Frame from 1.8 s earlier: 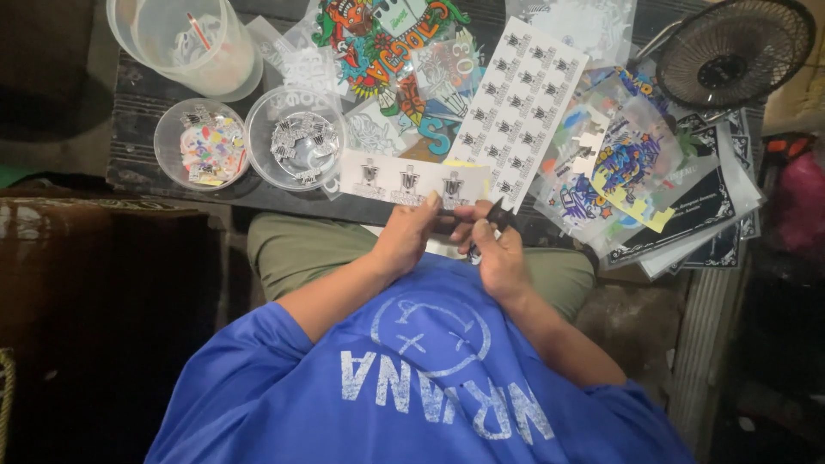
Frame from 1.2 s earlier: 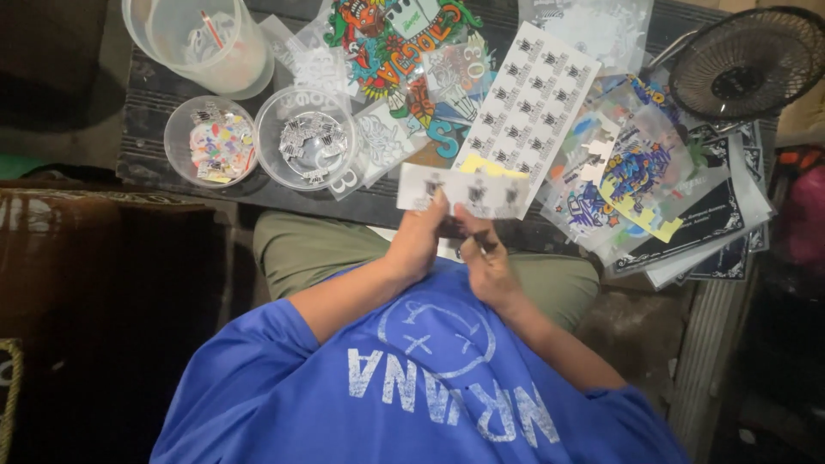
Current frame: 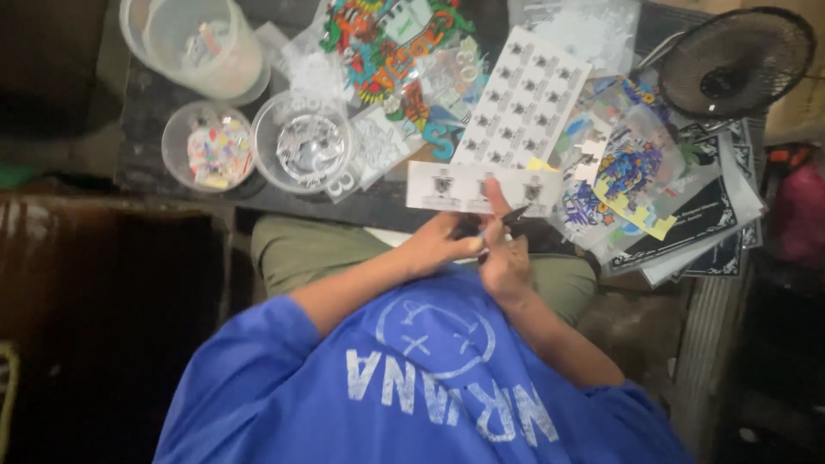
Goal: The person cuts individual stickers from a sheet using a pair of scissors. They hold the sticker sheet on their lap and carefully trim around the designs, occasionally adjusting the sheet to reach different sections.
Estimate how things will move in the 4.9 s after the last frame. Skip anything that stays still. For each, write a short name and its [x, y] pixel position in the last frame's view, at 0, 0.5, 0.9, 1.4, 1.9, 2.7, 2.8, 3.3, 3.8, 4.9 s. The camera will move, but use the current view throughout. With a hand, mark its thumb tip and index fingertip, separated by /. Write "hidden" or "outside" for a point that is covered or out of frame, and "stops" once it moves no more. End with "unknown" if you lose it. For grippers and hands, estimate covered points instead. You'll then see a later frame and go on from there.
white strip of three logo stickers: [483, 189] [461, 191] [447, 199] [430, 200] [413, 188] [429, 203] [429, 201] [415, 178] [418, 170] [419, 183]
small black scissors: [505, 223] [502, 227] [487, 231] [488, 233] [499, 235] [503, 222] [505, 220] [514, 217] [493, 226] [487, 227]
left hand: [502, 244]/[500, 227] [442, 163]/[465, 187] [466, 187]/[448, 212] [464, 210]/[458, 208] [448, 197]/[448, 208] [472, 210]/[447, 235] [476, 212]/[453, 234] [465, 195]/[467, 208] [473, 180]/[479, 195] [477, 198]/[477, 209]
right hand: [498, 220]/[505, 180] [498, 225]/[495, 189] [485, 237]/[482, 208] [478, 243]/[470, 208] [488, 235]/[475, 211] [481, 219]/[478, 243] [482, 219]/[483, 236] [532, 214]/[495, 196] [502, 225]/[474, 223] [496, 230]/[467, 233]

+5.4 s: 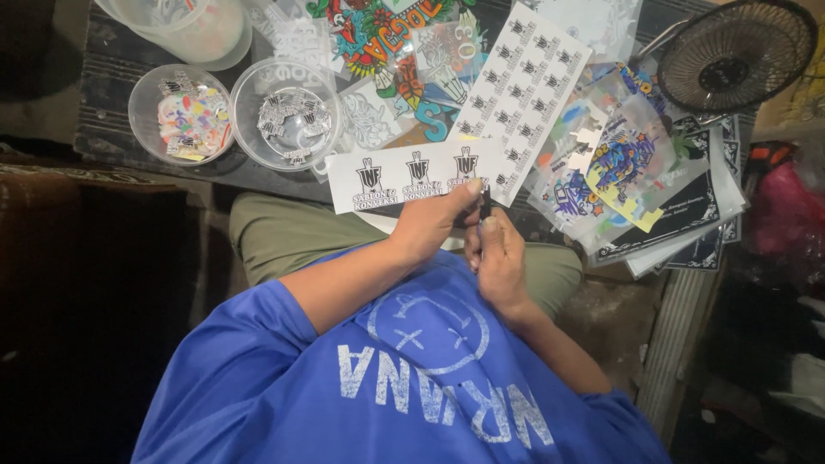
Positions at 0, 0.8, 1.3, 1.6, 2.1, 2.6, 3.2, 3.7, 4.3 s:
left hand: [494, 191]/[489, 215] [484, 181]/[485, 205] [478, 184]/[481, 205] [477, 188]/[480, 206] [480, 189]/[482, 210] [479, 191]/[480, 209] [486, 189]/[478, 208] stops

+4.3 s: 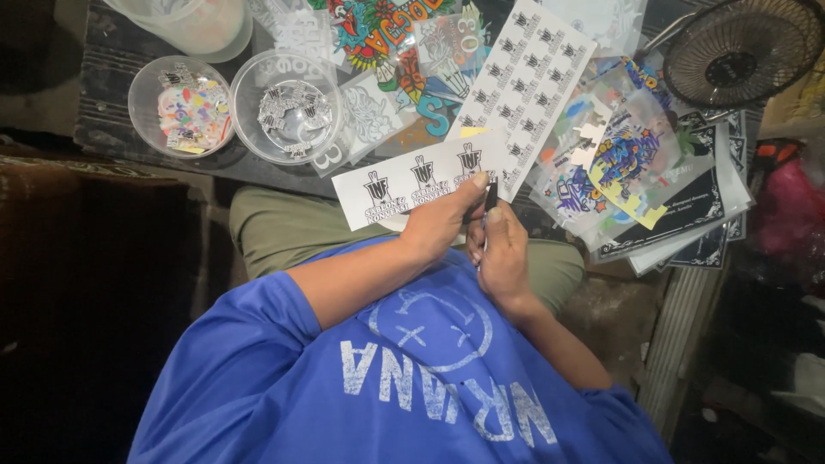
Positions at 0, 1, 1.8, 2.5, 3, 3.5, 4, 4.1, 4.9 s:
white strip of three logo stickers: [420, 179] [419, 182] [422, 177] [421, 157] [425, 157] [430, 150] [436, 139] stops
small black scissors: [490, 204] [488, 202] [491, 206] [484, 216] [482, 217] stops
left hand: [489, 182]/[487, 215] [485, 180]/[488, 220] [499, 180]/[485, 211] [491, 190]/[470, 192] [479, 197]/[467, 211] [475, 195]/[468, 225] [472, 187]/[472, 214] stops
right hand: [496, 207]/[468, 217] [495, 206]/[469, 220] [495, 210]/[469, 218] [490, 219]/[464, 228] [490, 221]/[465, 233] [489, 225]/[465, 237] stops

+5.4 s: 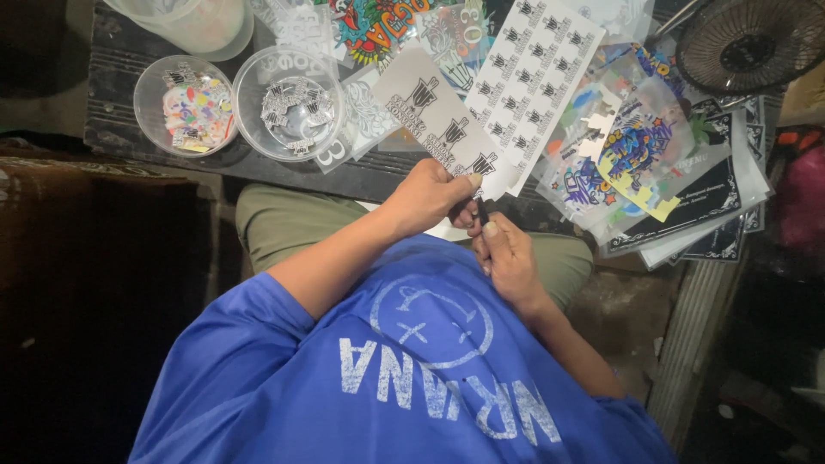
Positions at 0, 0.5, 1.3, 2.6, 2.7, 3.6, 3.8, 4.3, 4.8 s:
white strip of three logo stickers: [446, 128] [450, 124] [426, 153] [434, 164] [443, 164] [459, 195] [459, 194] [455, 173] [455, 184]
small black scissors: [482, 217] [481, 219] [489, 208] [519, 190] [530, 188] [527, 204] [533, 197] [501, 222] [495, 219]
left hand: [478, 185]/[477, 210] [474, 186]/[472, 209] [484, 178]/[482, 202] [466, 177]/[470, 202] [419, 164]/[408, 164] [477, 205]/[479, 175] [477, 192]/[476, 179] [466, 164]/[458, 159] [471, 176]/[461, 171]
right hand: [488, 221]/[468, 236] [488, 224]/[468, 237] [495, 214]/[472, 225] [498, 187]/[494, 204] [507, 188]/[504, 205] [509, 202]/[511, 209] [513, 193]/[509, 198] [510, 215]/[484, 206] [502, 219]/[476, 224]

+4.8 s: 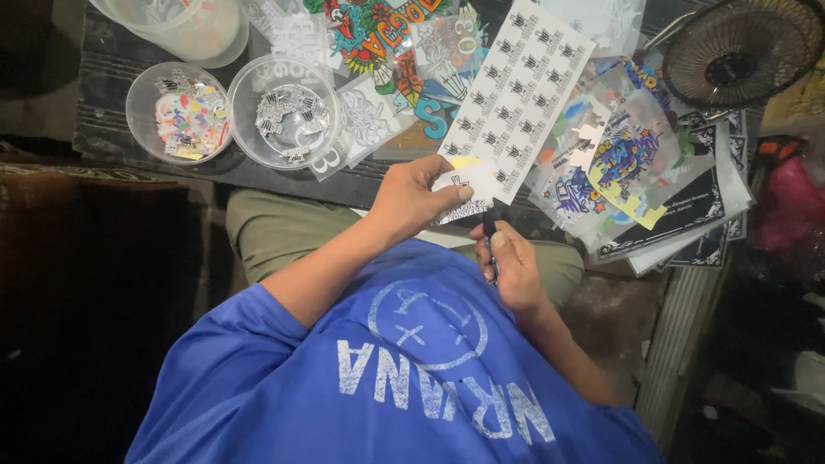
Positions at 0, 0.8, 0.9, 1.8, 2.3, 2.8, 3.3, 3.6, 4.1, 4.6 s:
white strip of three logo stickers: [451, 197] [452, 206] [452, 206] [450, 218] [453, 217] [452, 214] [451, 221] [452, 221] stops
small black scissors: [490, 231] [487, 239] stops
left hand: [467, 190]/[457, 184] [465, 201]/[462, 196] [465, 201]/[464, 194] [464, 213]/[469, 208] [465, 208]/[470, 203] [465, 206]/[471, 199] [466, 215]/[475, 207] stops
right hand: [497, 231]/[471, 236] [495, 241]/[469, 250] [496, 240]/[469, 251] [493, 246]/[467, 256] stops

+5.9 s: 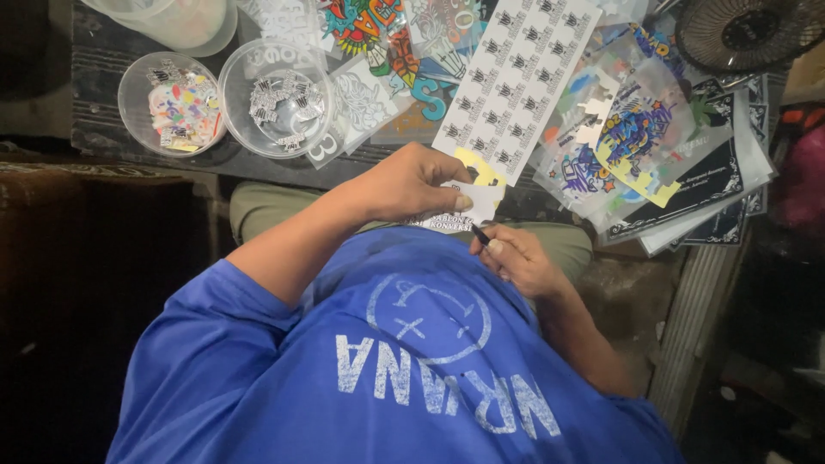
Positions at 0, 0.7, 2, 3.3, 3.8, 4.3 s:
white strip of three logo stickers: [455, 208] [457, 204] [468, 191] [470, 191] [467, 186] [465, 185]
small black scissors: [482, 237] [484, 231] [492, 219] [492, 216] stops
left hand: [459, 201]/[472, 191] [465, 199]/[472, 190] [472, 181]/[472, 175] [473, 183]/[474, 178] [467, 179]/[466, 174] [466, 179]/[467, 174]
right hand: [487, 242]/[474, 253] [491, 234]/[472, 244] [498, 217]/[473, 223] stops

